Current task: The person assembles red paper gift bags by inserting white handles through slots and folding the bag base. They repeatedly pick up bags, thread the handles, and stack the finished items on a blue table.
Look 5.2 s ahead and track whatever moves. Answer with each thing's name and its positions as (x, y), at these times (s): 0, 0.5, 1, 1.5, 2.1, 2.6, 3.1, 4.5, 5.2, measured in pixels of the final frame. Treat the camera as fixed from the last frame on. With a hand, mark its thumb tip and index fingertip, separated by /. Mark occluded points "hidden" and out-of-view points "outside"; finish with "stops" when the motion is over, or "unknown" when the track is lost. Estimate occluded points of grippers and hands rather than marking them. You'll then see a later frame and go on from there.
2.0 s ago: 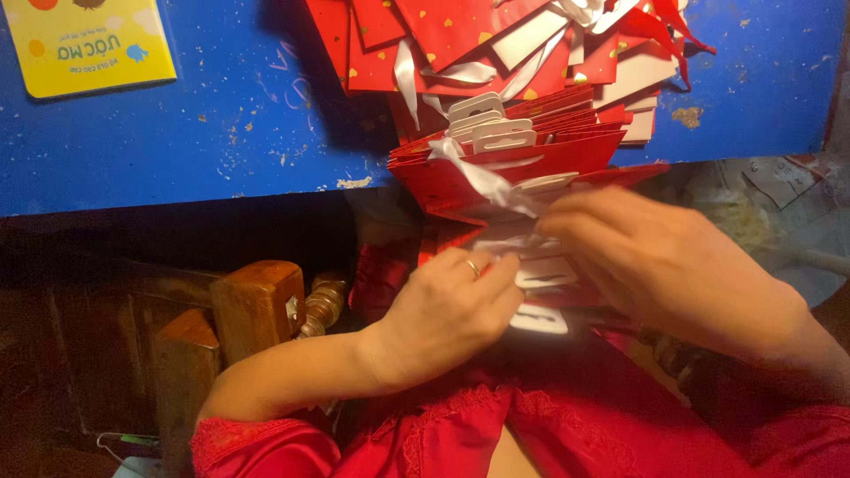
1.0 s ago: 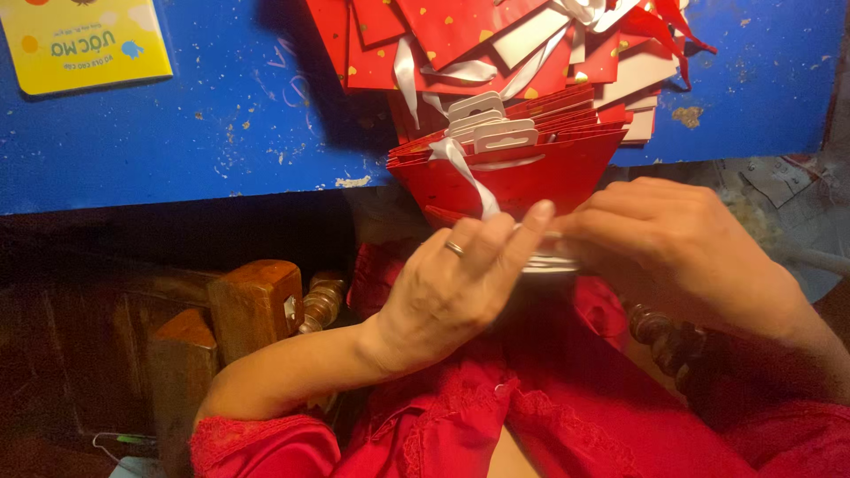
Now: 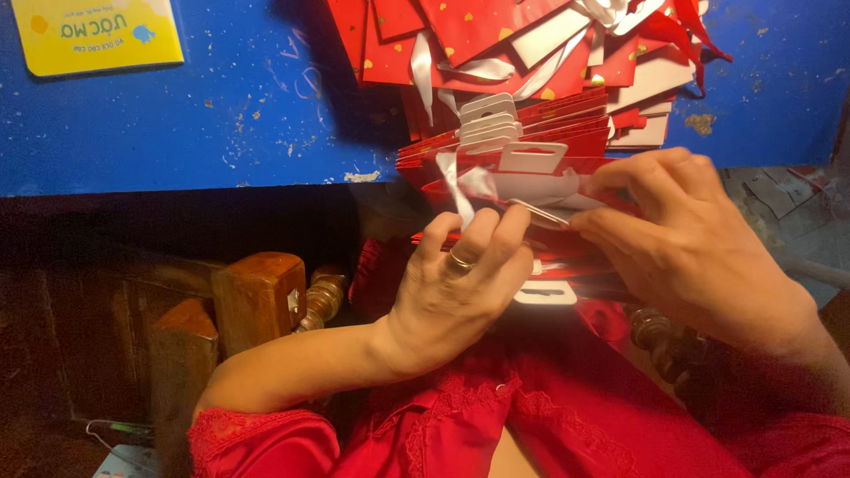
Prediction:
stack of red gift bags with white handles: (525, 212) (525, 213) (524, 237) (523, 235) (522, 241) (528, 247) (530, 245) (538, 264) (523, 242)
left hand: (503, 260)/(509, 253) (508, 283)/(504, 262) (513, 333)/(501, 319) (517, 318)/(506, 313) (534, 319)/(530, 304) (531, 315)/(520, 305) (535, 315)/(521, 307) (557, 329)/(540, 320) (552, 324)/(533, 322)
right hand: (601, 241)/(579, 221) (580, 272)/(561, 236) (575, 202)/(556, 157) (583, 223)/(584, 165) (532, 193)/(521, 175) (455, 193)/(434, 171) (446, 179)/(443, 165) (378, 221)/(355, 180) (525, 211)/(498, 181)

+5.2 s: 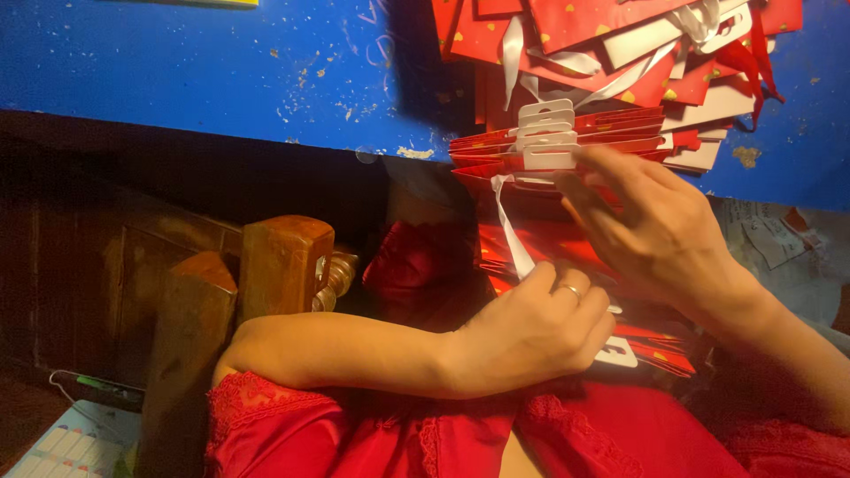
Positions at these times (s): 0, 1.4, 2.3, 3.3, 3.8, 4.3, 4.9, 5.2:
stack of red gift bags with white handles: (571, 239) (573, 223) (569, 236) (564, 253) (573, 235) (570, 193) (567, 244) (579, 261)
left hand: (585, 324)/(567, 320) (574, 297)/(569, 278) (571, 325)/(568, 291) (551, 365)/(535, 359) (574, 313)/(582, 298) (537, 245)/(594, 164) (547, 324)/(547, 314) (514, 329)/(531, 314)
right hand: (578, 210)/(561, 174) (624, 255)/(616, 241) (590, 202)/(584, 201) (638, 243)/(632, 226) (628, 253)/(625, 222) (636, 279)/(618, 204) (586, 173)/(591, 118) (642, 200)/(651, 173)

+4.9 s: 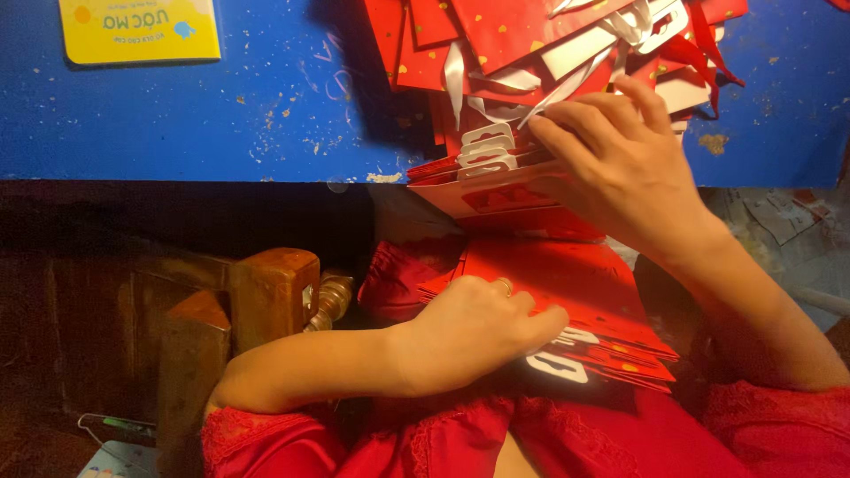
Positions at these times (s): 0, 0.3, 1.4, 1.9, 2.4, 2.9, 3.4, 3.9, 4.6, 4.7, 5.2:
stack of red gift bags with white handles: (538, 252) (548, 269) (557, 211) (550, 224) (554, 221) (555, 213) (562, 263) (555, 199) (551, 193) (552, 193) (561, 196)
left hand: (529, 333)/(527, 323) (488, 344)/(503, 328) (521, 273)/(538, 245) (523, 329)/(529, 315) (518, 294)/(531, 281) (522, 244)/(534, 229) (536, 327)/(538, 309) (525, 223)/(595, 189) (517, 236)/(457, 101) (510, 242)/(454, 122) (499, 231)/(487, 178)
right hand: (550, 180)/(544, 128) (608, 201)/(611, 175) (644, 215)/(634, 192) (551, 286)/(541, 243) (593, 205)/(609, 114) (606, 245)/(597, 203) (567, 305)/(557, 248) (608, 222)/(589, 146) (613, 233)/(607, 156) (620, 233)/(644, 132) (587, 243)/(671, 161)

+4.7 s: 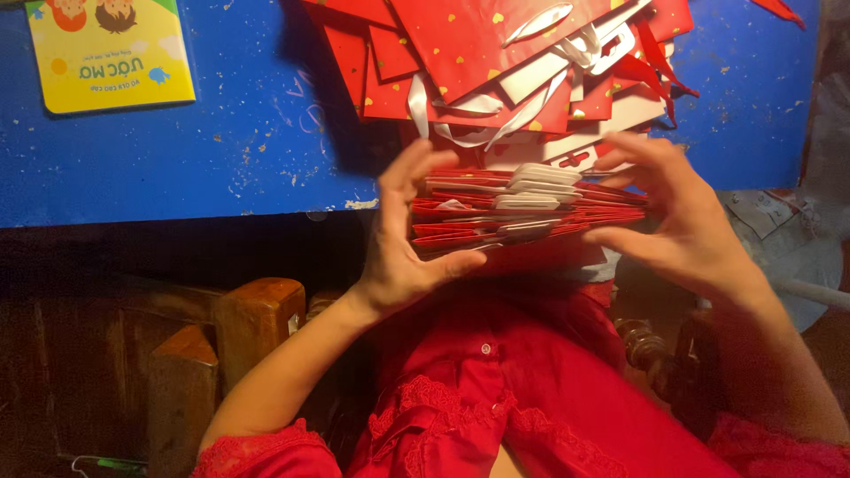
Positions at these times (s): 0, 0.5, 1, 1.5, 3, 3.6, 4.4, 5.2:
stack of red gift bags with white handles: (525, 208) (535, 211) (535, 209) (532, 201) (530, 224) (479, 242) (259, 104) (137, 152)
left hand: (486, 260)/(423, 148) (477, 248)/(460, 198) (475, 241)/(480, 211) (467, 236)/(488, 225) (408, 248)/(407, 155) (315, 264)/(308, 214) (97, 218)/(65, 112) (203, 279)/(209, 160)
right hand: (595, 242)/(607, 144) (566, 253)/(635, 171) (565, 244)/(627, 168) (569, 235)/(632, 173) (587, 239)/(600, 210) (536, 260)/(543, 232) (342, 176)/(365, 56) (229, 191)/(185, 141)

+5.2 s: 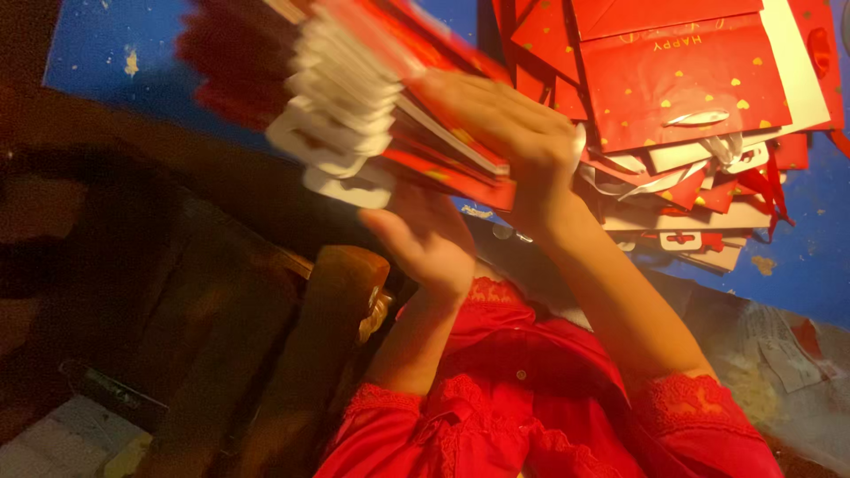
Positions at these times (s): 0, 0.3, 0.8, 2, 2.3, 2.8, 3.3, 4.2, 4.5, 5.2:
stack of red gift bags with white handles: (365, 100) (393, 70) (404, 61) stops
bunch of red gift bags with loose ribbons: (677, 53) (677, 53) (677, 53) (708, 71) (666, 72) (630, 34) (677, 49) (644, 92) (652, 75) (793, 83)
left hand: (365, 215)/(397, 128) (402, 194)/(407, 172) (569, 229)/(546, 168) (580, 139)/(610, 75) (596, 110)/(597, 67) (570, 90)/(557, 101) (566, 130)/(614, 60) (529, 179)/(585, 128) (542, 145)/(587, 100) (620, 95)/(666, 56)
right hand: (429, 152)/(441, 100) (403, 153)/(366, 105) (580, 174)/(586, 124) (848, 104)/(813, 65) (749, 134)/(760, 101) (717, 46)/(731, 41) (749, 52)/(757, 35) (720, 156)/(725, 131) (725, 170)/(739, 140) (708, 151)/outside

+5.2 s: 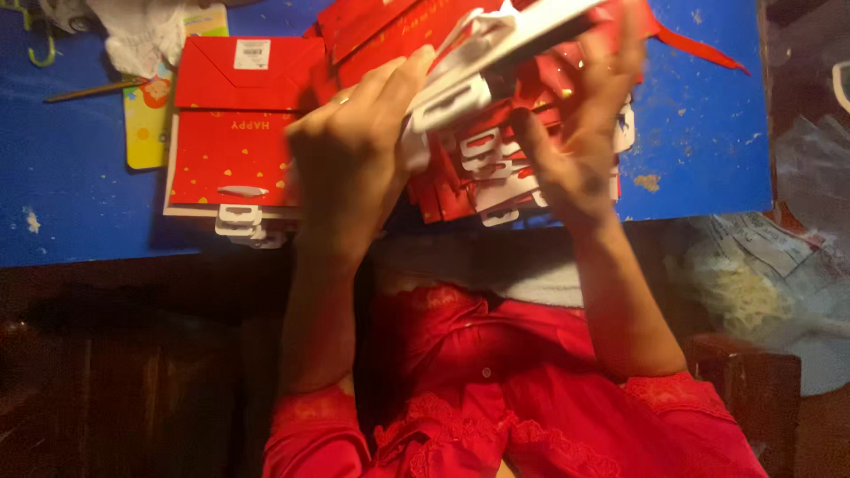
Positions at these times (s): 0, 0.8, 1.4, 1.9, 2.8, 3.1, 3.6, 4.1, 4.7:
bunch of red gift bags with loose ribbons: (471, 60) (539, 234) (510, 226) (522, 222) (514, 220) (523, 229) (534, 235) (537, 238) (573, 228)
left hand: (405, 100)/(417, 55) (512, 253)/(528, 187) (392, 237)/(393, 171) (434, 281)/(429, 247) (483, 231)/(418, 156) (490, 252)/(417, 180) (486, 273)/(413, 195) (514, 291)/(435, 212) (445, 273)/(419, 238)
right hand: (518, 113)/(621, 26) (571, 251)/(624, 183) (567, 250)/(642, 181) (575, 223)/(623, 176) (610, 224)/(612, 169) (637, 232)/(645, 192) (666, 243)/(669, 226) (590, 264)/(643, 171) (643, 234)/(642, 207)

